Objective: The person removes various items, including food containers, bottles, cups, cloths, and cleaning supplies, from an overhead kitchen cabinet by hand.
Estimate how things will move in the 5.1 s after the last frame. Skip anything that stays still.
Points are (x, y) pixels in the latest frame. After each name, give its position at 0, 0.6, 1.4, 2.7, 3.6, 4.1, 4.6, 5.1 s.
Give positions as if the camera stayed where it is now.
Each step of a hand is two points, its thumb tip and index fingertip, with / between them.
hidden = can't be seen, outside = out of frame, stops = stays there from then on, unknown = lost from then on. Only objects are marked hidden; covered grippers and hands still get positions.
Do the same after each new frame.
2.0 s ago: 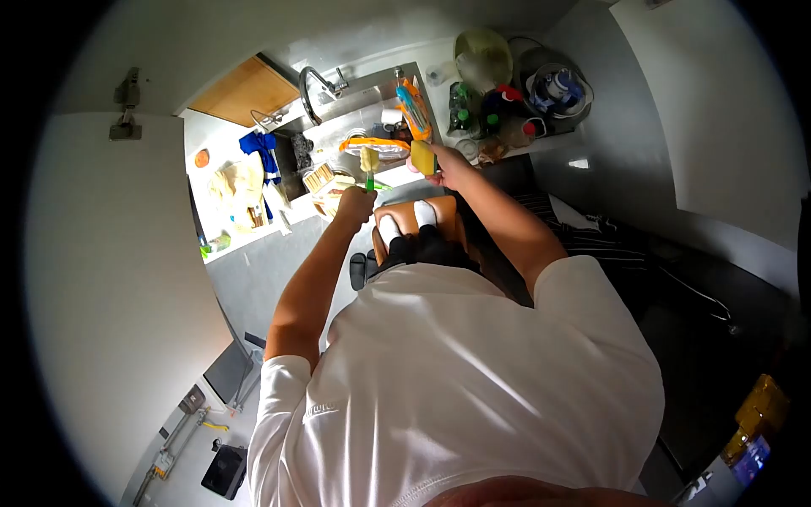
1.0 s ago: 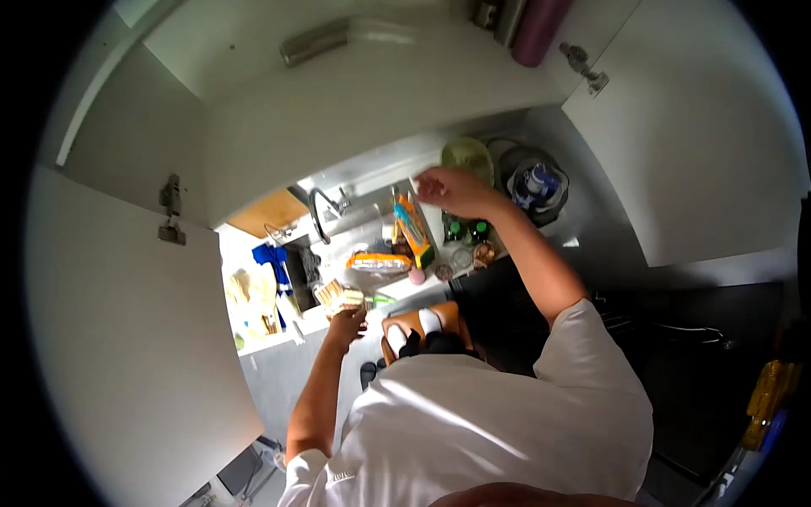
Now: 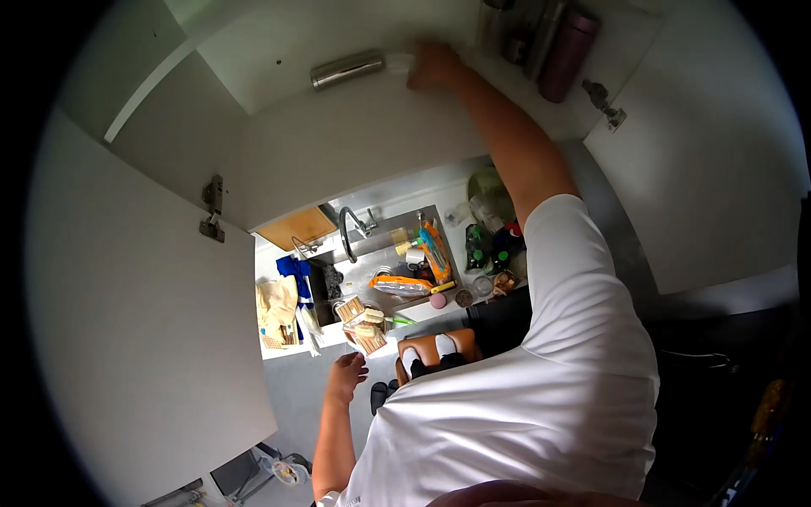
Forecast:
stack of clear plastic cups: (403, 61) (374, 29) (418, 57) (369, 146) (319, 175) (309, 194) (396, 216) (500, 243)
steel tumbler bunched with a clear glass: (347, 68) (347, 68) (347, 68) (347, 68) (340, 76) (366, 78) (502, 216) (573, 232)
left hand: (359, 354)/(361, 356) (360, 350)/(361, 351) (361, 351)/(362, 353) (402, 180)/(350, 135) (352, 190)/(306, 161) (340, 209)/(302, 183) (414, 244)/(391, 205) (505, 259)/(497, 246)
right hand: (413, 85)/(421, 50) (364, 54)/(379, 22) (413, 86)/(416, 60) (401, 185)/(375, 161) (351, 77)/(337, 69) (376, 83)/(370, 66) (470, 218)/(478, 196) (573, 230)/(569, 230)

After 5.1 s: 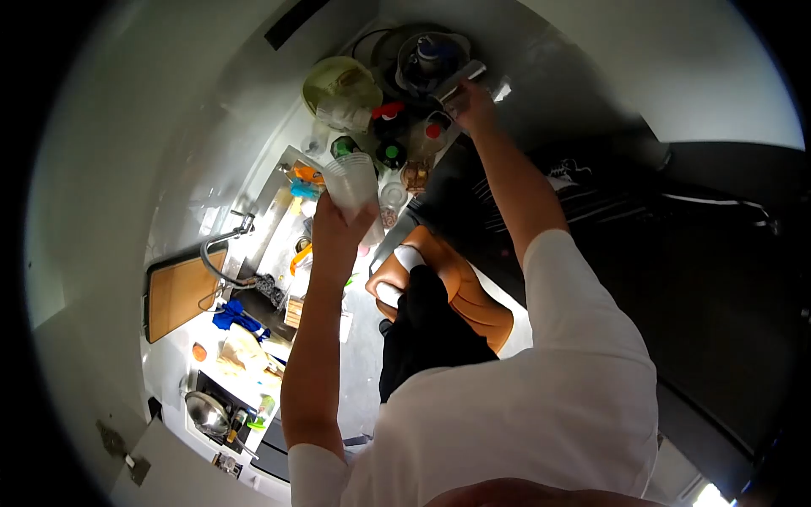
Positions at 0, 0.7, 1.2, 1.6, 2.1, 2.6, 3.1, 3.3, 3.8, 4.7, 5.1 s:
stack of clear plastic cups: (351, 184) (357, 171) (360, 154) (365, 123) (410, 42) hidden hidden hidden hidden hidden hidden
steel tumbler bunched with a clear glass: (459, 84) (439, 68) (438, 56) (438, 56) (438, 56) hidden hidden hidden hidden hidden hidden
left hand: (375, 203)/(354, 184) (375, 188)/(355, 169) (378, 170)/(359, 153) (379, 134)/(353, 120) (379, 153)/(358, 130) (331, 223)/(316, 204) (227, 376)/(167, 305) (213, 402)/(162, 342) (218, 380)/(173, 323) (291, 287)/(275, 266) (295, 277)/(282, 260)
right hand: (460, 74)/(455, 75) (445, 59)/(440, 62) (393, 66)/(402, 67) (379, 111)/(370, 95) (394, 50)/(424, 24) (397, 108)/(408, 87) unknown

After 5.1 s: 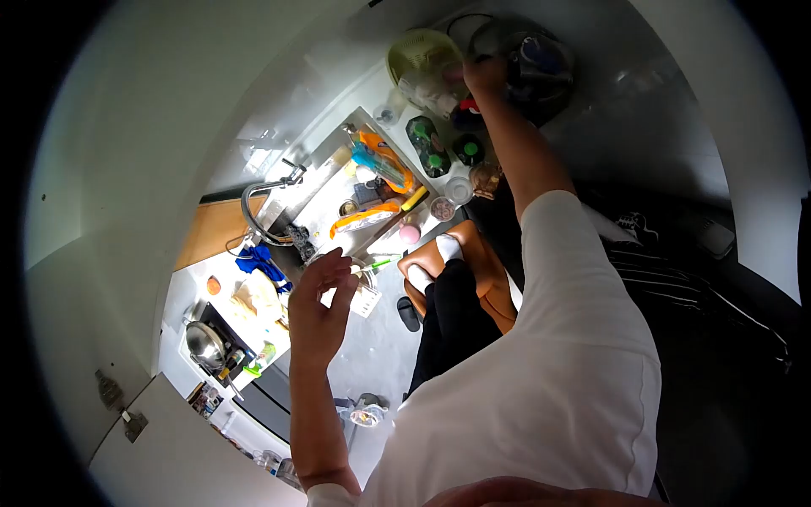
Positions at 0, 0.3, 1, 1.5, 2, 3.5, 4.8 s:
purple thermos: (460, 72) (450, 56) (409, 76) stops
stainless steel thermos: hidden hidden hidden hidden hidden (439, 48) (411, 60)
left hand: (352, 278)/(340, 254) (363, 269)/(353, 247) (403, 215)/(371, 161) (348, 382)/(253, 220) (283, 390)/(232, 295) (235, 80)/(176, 33) (202, 101)/(127, 58)
right hand: (466, 52)/(489, 51) (450, 51)/(475, 48) (444, 78)/(460, 65) unknown

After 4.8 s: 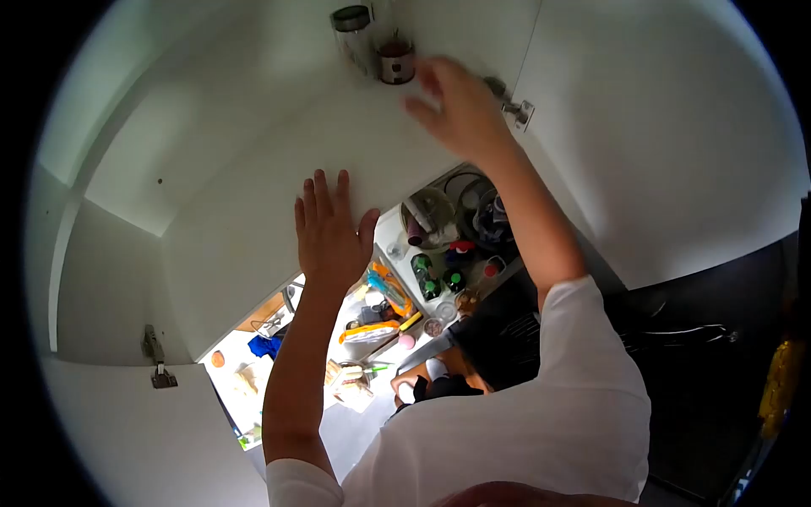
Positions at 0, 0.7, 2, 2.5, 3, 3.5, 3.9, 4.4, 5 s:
clear bottle with metallic pink ends: (394, 41) (393, 44) (473, 224) (449, 205) (434, 199) (439, 205) stops
clear bottle with black lid: (357, 42) (357, 42) (357, 42) (357, 42) (357, 42) (357, 42) (357, 42) (353, 52) (406, 113)
left hand: (369, 209)/(340, 174) (369, 211)/(334, 177) (377, 209)/(352, 174) (376, 211)/(356, 177) (377, 213)/(352, 177) (377, 211)/(353, 177) (370, 210)/(348, 175) stops
right hand: (406, 103)/(419, 67) (365, 17)/outside (487, 217)/(507, 217) (450, 197)/(473, 198) (432, 208)/(442, 205) (427, 212)/(443, 200) (388, 141)/(395, 99) (335, 36)/(370, 5) (453, 124)/(458, 83)

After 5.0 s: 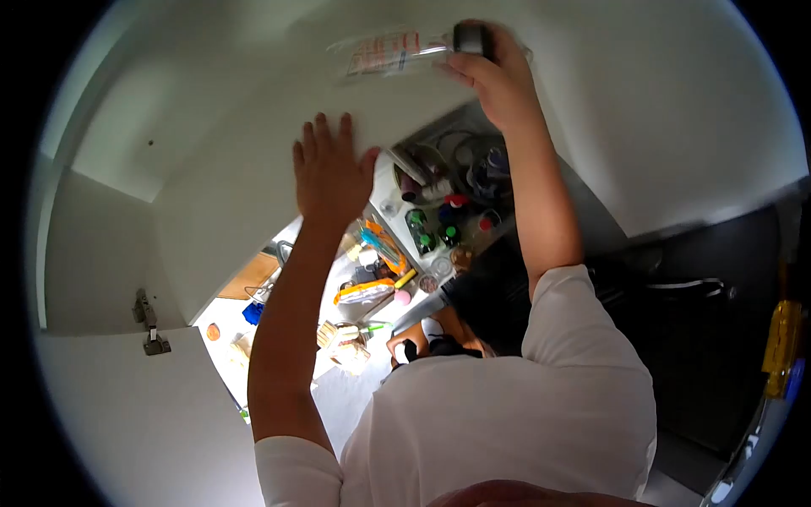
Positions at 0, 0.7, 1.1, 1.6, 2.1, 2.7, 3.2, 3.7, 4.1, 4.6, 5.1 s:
clear bottle with black lid: (405, 52) (469, 183) (478, 168) (491, 160) (479, 150) hidden hidden hidden hidden hidden hidden
left hand: (371, 147)/(341, 115) (374, 146)/(353, 115) (379, 146)/(361, 115) (379, 145)/(357, 116) (376, 147)/(355, 115) (376, 155)/(348, 119) (367, 158)/(350, 124) (373, 154)/(337, 117) (371, 344)/(359, 320) (278, 452)/(279, 439) (294, 460)/(271, 447)
right hand: (454, 58)/(458, 24) (485, 176)/(494, 176) (477, 159)/(487, 168) (484, 158)/(504, 156) (474, 148)/(488, 135) (471, 144)/(465, 134) (460, 164)/(462, 154) (419, 293)/(414, 279) (418, 316)/(415, 301) (406, 330)/(402, 312) (382, 327)/(377, 304)

